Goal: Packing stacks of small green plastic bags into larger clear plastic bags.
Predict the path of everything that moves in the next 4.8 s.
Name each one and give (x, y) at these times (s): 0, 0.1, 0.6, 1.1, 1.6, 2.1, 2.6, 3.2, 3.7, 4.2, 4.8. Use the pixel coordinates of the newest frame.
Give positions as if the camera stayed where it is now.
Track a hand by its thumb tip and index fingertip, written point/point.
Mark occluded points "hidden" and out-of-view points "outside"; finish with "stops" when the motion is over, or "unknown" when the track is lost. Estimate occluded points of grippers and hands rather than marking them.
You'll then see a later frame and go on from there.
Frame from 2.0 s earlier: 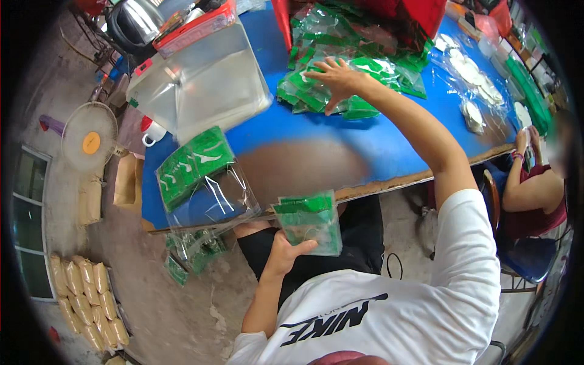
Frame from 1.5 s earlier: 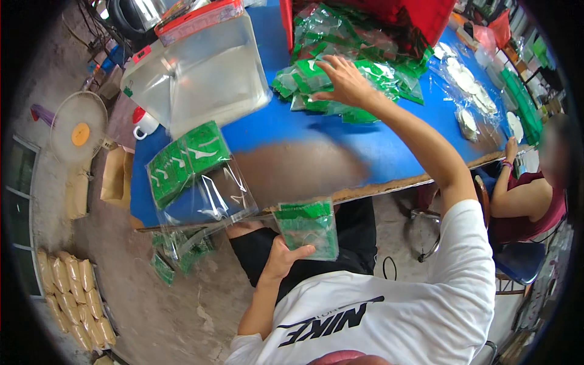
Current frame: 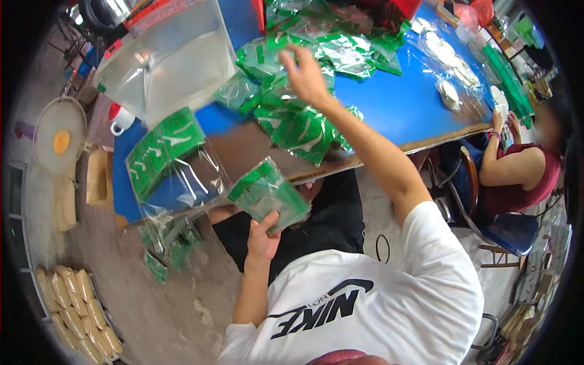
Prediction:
stack of small green plastic bags: (269, 195) (266, 197) (264, 196) (271, 199) (314, 225) (243, 213) (249, 210) (258, 197) (265, 204) (275, 219) (297, 229)
small green plastic bag: (308, 144) (308, 144) (300, 175) hidden hidden hidden hidden hidden hidden hidden hidden
small green plastic bag: (348, 130) (348, 130) (348, 130) (326, 151) (322, 218) hidden hidden hidden hidden hidden hidden
small green plastic bag: hidden hidden (285, 123) (285, 123) (285, 123) (286, 132) (275, 149) (275, 196) hidden hidden hidden
left hand: (274, 215)/(270, 198) (273, 215)/(270, 199) (270, 217)/(271, 196) (269, 222)/(271, 203) (298, 243)/(308, 219) (252, 239)/(246, 214) (246, 237)/(241, 208) (261, 212)/(265, 196) (282, 222)/(265, 199) (283, 230)/(274, 209) (296, 254)/(295, 228)
right hand: (283, 56)/(290, 47) (290, 73)/(297, 64) (310, 171)/(305, 162) (330, 172)/(325, 148) (328, 211)/(316, 212) (295, 177)/(301, 142) (305, 165)/(296, 148) (291, 191)/(297, 184) (284, 196)/(290, 166) (289, 215)/(287, 208) (312, 250)/(304, 246)

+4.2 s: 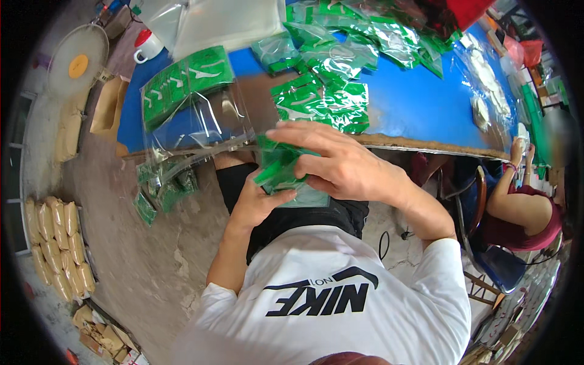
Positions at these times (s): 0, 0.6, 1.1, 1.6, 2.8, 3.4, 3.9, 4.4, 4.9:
stack of small green plastic bags: (290, 175) (309, 193) (310, 209) (314, 218) (245, 170) (272, 154) (294, 183) (277, 158) (291, 155)
small green plastic bag: (297, 100) (297, 100) (297, 100) (297, 100) (291, 111) (312, 139) hidden hidden hidden
small green plastic bag: (349, 108) (349, 108) (349, 108) (349, 108) (349, 108) (349, 108) (349, 108) (366, 114) (306, 165)
left hand: (294, 191)/(289, 166) (300, 219)/(305, 192) (300, 235)/(310, 207) (303, 239)/(310, 221) (249, 197)/(245, 167) (278, 184)/(267, 147) (296, 201)/(293, 170) (280, 180)/(278, 162) (292, 167)/(296, 155)
right hand: (308, 173)/(310, 163) (320, 218)/(315, 211) (326, 219)/(328, 203) (334, 213)/(344, 199) (303, 151)/(293, 130) (324, 162)/(326, 154) (304, 162)/(301, 143) (384, 125)/(380, 114) (304, 143)/(306, 132)

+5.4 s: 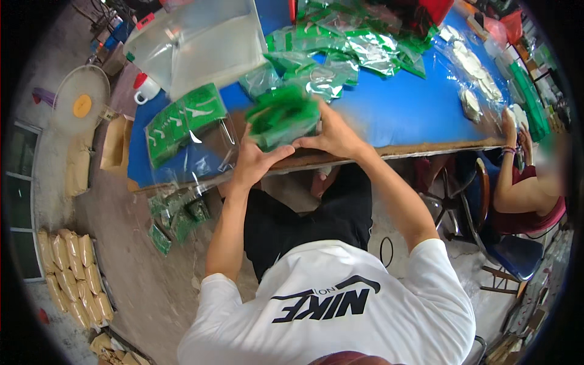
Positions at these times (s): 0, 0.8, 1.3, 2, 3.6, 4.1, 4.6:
stack of small green plastic bags: (283, 119) (291, 134) (269, 170) (267, 167) (272, 172) (264, 169) (263, 173)
small green plastic bag: hidden hidden hidden hidden (297, 50) (261, 160) (269, 165)
left hand: (290, 149)/(275, 118) (303, 159)/(292, 134) (285, 189)/(276, 168) (278, 175)/(275, 164) (285, 189)/(277, 172) (271, 176)/(275, 166) (282, 187)/(271, 168)
right hand: (299, 148)/(303, 94) (301, 166)/(292, 135) (264, 85)/(264, 81) (254, 74)/(261, 64) (309, 67)/(306, 60) (265, 169)/(273, 165) (288, 142)/(279, 152)

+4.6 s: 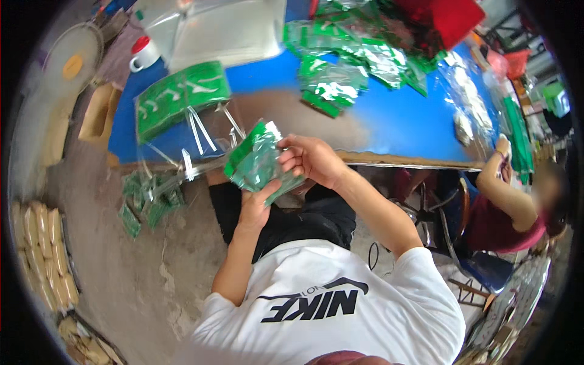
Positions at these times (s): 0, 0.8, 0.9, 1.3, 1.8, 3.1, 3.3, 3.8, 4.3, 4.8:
stack of small green plastic bags: (258, 164) (265, 172) (265, 169) (262, 170) (265, 162) (260, 163) (263, 165) (272, 175) (299, 193) (258, 170)
small green plastic bag: hidden (296, 111) (289, 123) (284, 147) hidden hidden hidden hidden hidden hidden
small green plastic bag: hidden hidden (307, 100) (301, 107) (296, 104) (266, 154) hidden hidden hidden hidden
small green plastic bag: hidden hidden hidden hidden (336, 95) (336, 95) (335, 96) (362, 105) (326, 172) hidden
left hand: (278, 182)/(267, 161) (270, 197)/(268, 175) (274, 191)/(272, 170) (266, 191)/(265, 172) (275, 184)/(267, 165) (274, 188)/(264, 165) (274, 190)/(264, 168) (268, 209)/(262, 179) (293, 218)/(292, 179) (254, 209)/(269, 170)
right hand: (291, 136)/(279, 145) (312, 126)/(318, 113) (312, 142)/(312, 124) (312, 121)/(312, 98) (314, 134)/(317, 118) (268, 172)/(268, 157) (319, 108)/(328, 95) (393, 89)/(389, 92) (343, 179)/(333, 170) (331, 107)/(338, 90)

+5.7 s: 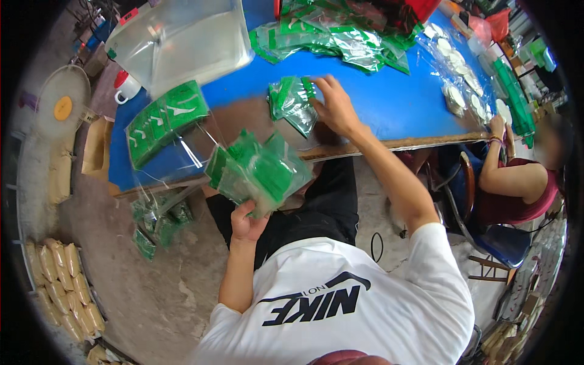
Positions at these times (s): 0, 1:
stack of small green plastic bags: (257, 173) (271, 158)
small green plastic bag: (299, 103) (301, 132)
left hand: (250, 204)/(255, 180) (268, 189)/(284, 161)
right hand: (314, 98)/(309, 86) (315, 152)/(315, 147)

